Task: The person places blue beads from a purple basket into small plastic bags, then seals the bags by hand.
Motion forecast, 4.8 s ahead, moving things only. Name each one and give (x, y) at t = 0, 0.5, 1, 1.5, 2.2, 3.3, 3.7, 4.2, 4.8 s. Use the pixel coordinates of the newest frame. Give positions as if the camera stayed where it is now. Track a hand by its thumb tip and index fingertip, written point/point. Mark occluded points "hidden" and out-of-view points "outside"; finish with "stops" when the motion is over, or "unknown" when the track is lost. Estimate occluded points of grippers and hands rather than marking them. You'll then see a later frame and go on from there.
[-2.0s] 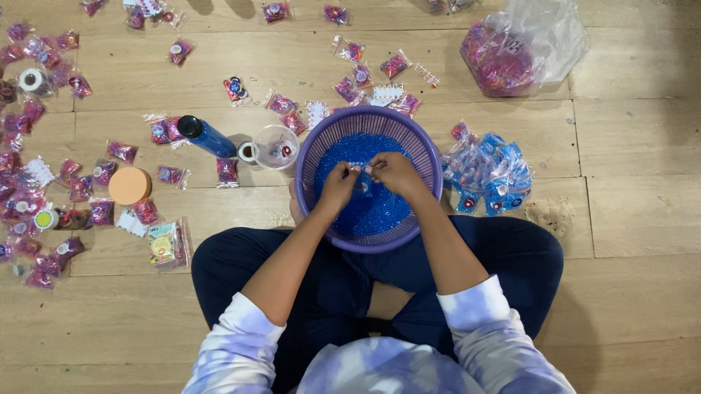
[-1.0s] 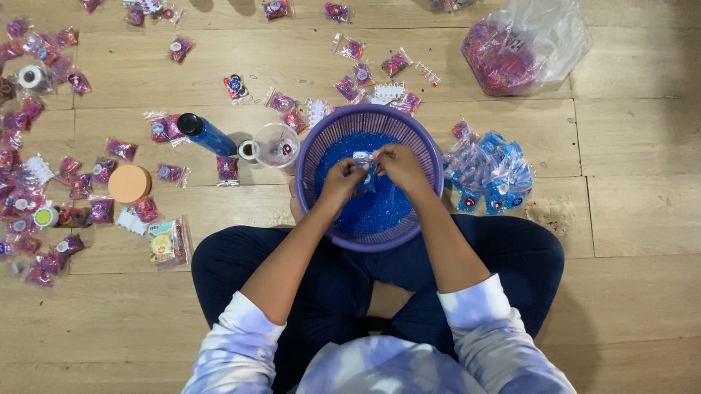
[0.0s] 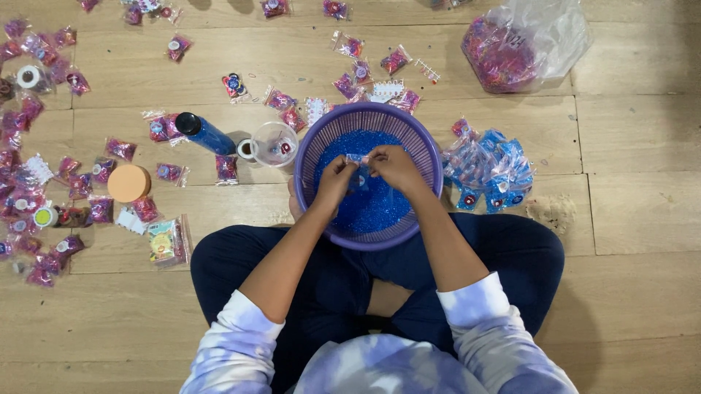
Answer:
small zip bag with pale blue round sticker: (360, 173) (359, 176) (359, 166) (358, 171) (362, 159) (358, 171) (357, 174) (360, 169) (360, 168)
left hand: (359, 162)/(357, 171) (352, 160)/(356, 164) (364, 160)/(359, 167) (357, 158)/(358, 165) (368, 163)/(363, 159) (355, 160)/(351, 169) (349, 156)/(349, 157) (354, 155)/(358, 158) (359, 157)/(359, 155)
right hand: (366, 161)/(363, 160) (367, 161)/(363, 162) (370, 150)/(365, 151) (366, 154)/(362, 154) (373, 147)/(370, 145) (367, 158)/(361, 156) (367, 155)/(361, 156) (364, 152)/(363, 151) (361, 156)/(361, 150)

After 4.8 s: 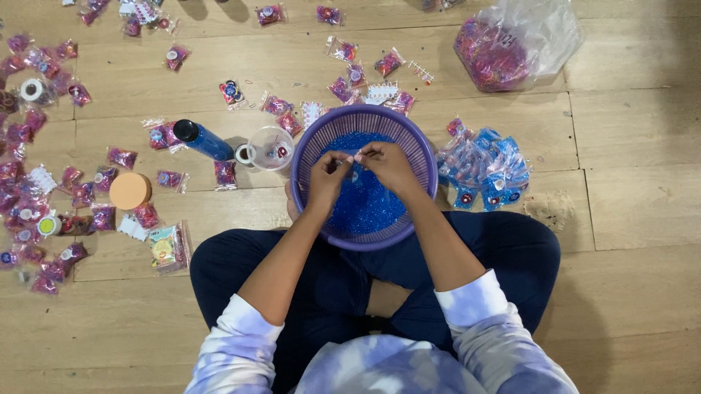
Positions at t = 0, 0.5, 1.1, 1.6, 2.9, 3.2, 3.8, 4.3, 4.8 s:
small zip bag with pale blue round sticker: (355, 171) (365, 166) (441, 192) (510, 175) hidden hidden hidden hidden hidden
left hand: (353, 160)/(354, 158) (369, 165)/(365, 152) (433, 209)/(429, 184) (509, 179)/(520, 156) (471, 181)/(475, 177) (345, 146)/(350, 135) (270, 142)/(271, 140) (278, 141)/(276, 137) (280, 133)/(283, 124)
right hand: (356, 159)/(356, 153) (369, 153)/(368, 148) (468, 175)/(459, 169) (534, 166)/(524, 164) (483, 136)/(477, 126) (467, 147)/(465, 143) (436, 137)/(425, 137) (432, 137)/(423, 138) (419, 144)/(410, 135)

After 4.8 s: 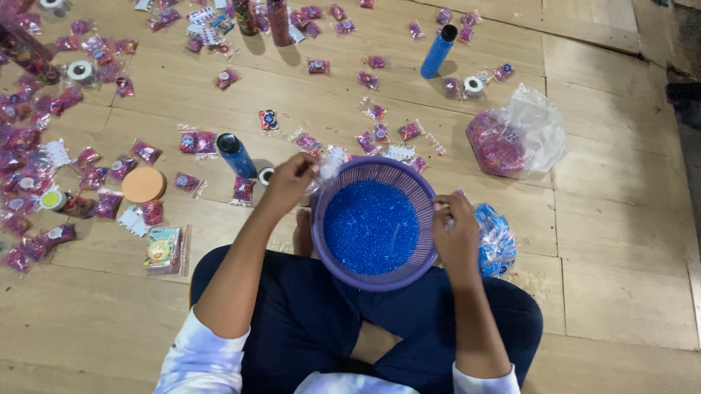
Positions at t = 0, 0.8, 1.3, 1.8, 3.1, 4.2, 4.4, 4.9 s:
small zip bag with dark red round sticker: (328, 169) (385, 219) (387, 221) (381, 214) (378, 226) stops
left hand: (317, 174)/(321, 167) (376, 203)/(381, 205) (377, 224)/(376, 216) (375, 219)/(373, 203) (372, 216)/(377, 215) (382, 227)/(376, 205) (382, 227)/(379, 207) (383, 232)/(376, 212)
right hand: (439, 213)/(433, 204) (398, 211)/(397, 209) (404, 210)/(405, 213) (425, 209)/(427, 210) (379, 221)/(379, 225) (382, 223)/(385, 214) stops

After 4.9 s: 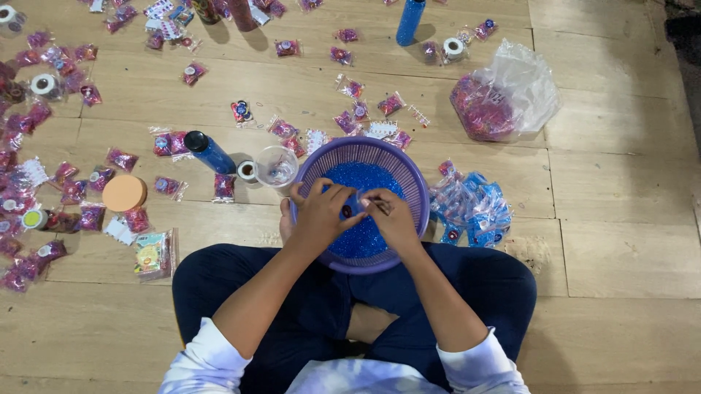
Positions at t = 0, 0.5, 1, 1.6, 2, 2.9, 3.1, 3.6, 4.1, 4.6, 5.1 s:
small zip bag with dark red round sticker: (352, 206) (349, 206) (345, 207) (342, 203) (342, 205) (352, 200) (348, 198) (345, 192) (350, 195) (351, 200) (341, 190)
clear plastic spoon: hidden hidden (370, 206) (380, 201) (375, 208) (384, 183) (373, 206) (372, 205) (388, 184) (378, 187) (364, 215)
left hand: (363, 212)/(353, 192) (353, 213)/(347, 201) (345, 216)/(337, 203) (341, 211)/(335, 196) (339, 214)/(335, 199) (354, 211)/(350, 192) (353, 206)/(348, 190) (353, 199)/(347, 186) (358, 201)/(351, 189) (359, 211)/(353, 193) (345, 180)/(351, 172)
right hand: (362, 201)/(362, 196) (377, 212)/(384, 193) (379, 192)/(377, 193) (391, 188)/(389, 187) (389, 185)/(384, 189) (407, 169)/(401, 170) (379, 188)/(376, 188) (387, 185)/(380, 189) (418, 170)/(412, 170) (405, 169)/(397, 172) (365, 203)/(360, 206)

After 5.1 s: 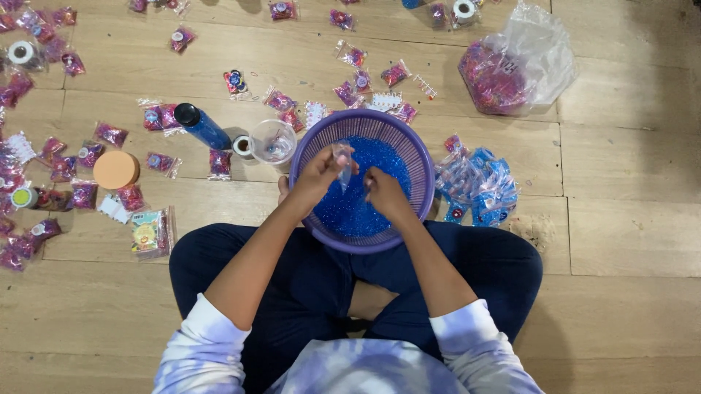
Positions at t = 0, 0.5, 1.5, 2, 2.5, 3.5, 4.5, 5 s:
small zip bag with dark red round sticker: (344, 167) (348, 166) (345, 164) (348, 170) (354, 172) (345, 162) (355, 177) (354, 174)
clear plastic spoon: (367, 194) (382, 178) (367, 197) (389, 170) (394, 160) (380, 180) (375, 170) (377, 165)
left hand: (347, 157)/(354, 149) (358, 176)/(351, 153) (354, 163)/(351, 152) (359, 179)/(350, 156) (366, 182)/(358, 160) (355, 167)/(350, 151) (364, 190)/(361, 162) (365, 186)/(354, 165)
right hand: (368, 181)/(363, 183) (405, 151)/(399, 151) (371, 178)/(366, 183) (419, 145)/(409, 148) (425, 145)/(414, 146) (407, 151)/(399, 153) (392, 155)/(384, 161) (406, 156)/(395, 160)

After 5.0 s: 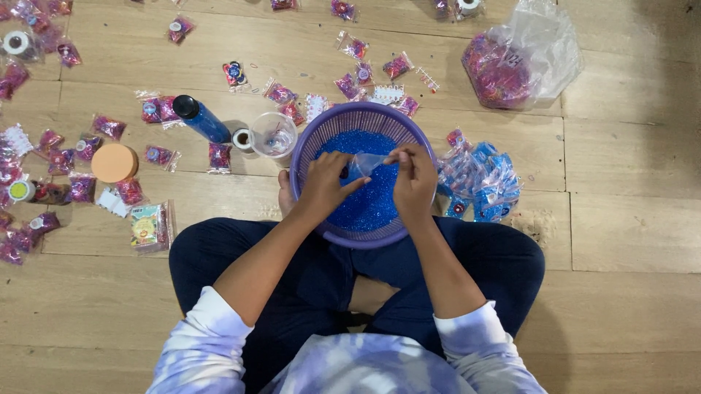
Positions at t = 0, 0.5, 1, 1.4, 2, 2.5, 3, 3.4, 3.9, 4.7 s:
clear plastic spoon: (378, 160) (365, 191) (383, 170) (377, 160) (375, 170) (373, 176) (387, 152) hidden hidden hidden
left hand: (366, 181)/(354, 159) (361, 161)/(352, 148) (357, 169)/(345, 147) (368, 183)/(357, 162) (363, 176)/(349, 153) (362, 170)/(346, 151) (369, 181)/(354, 159) (366, 172)/(349, 152) (359, 173)/(350, 161) (353, 162)/(350, 159)
right hand: (408, 150)/(396, 154) (367, 178)/(359, 178) (412, 145)/(403, 148) (408, 142)/(398, 148) (363, 186)/(358, 180) (399, 151)/(390, 155) (426, 140)/(414, 143) (370, 180)/(367, 179) (371, 153)/(366, 150) (362, 168)/(362, 158)

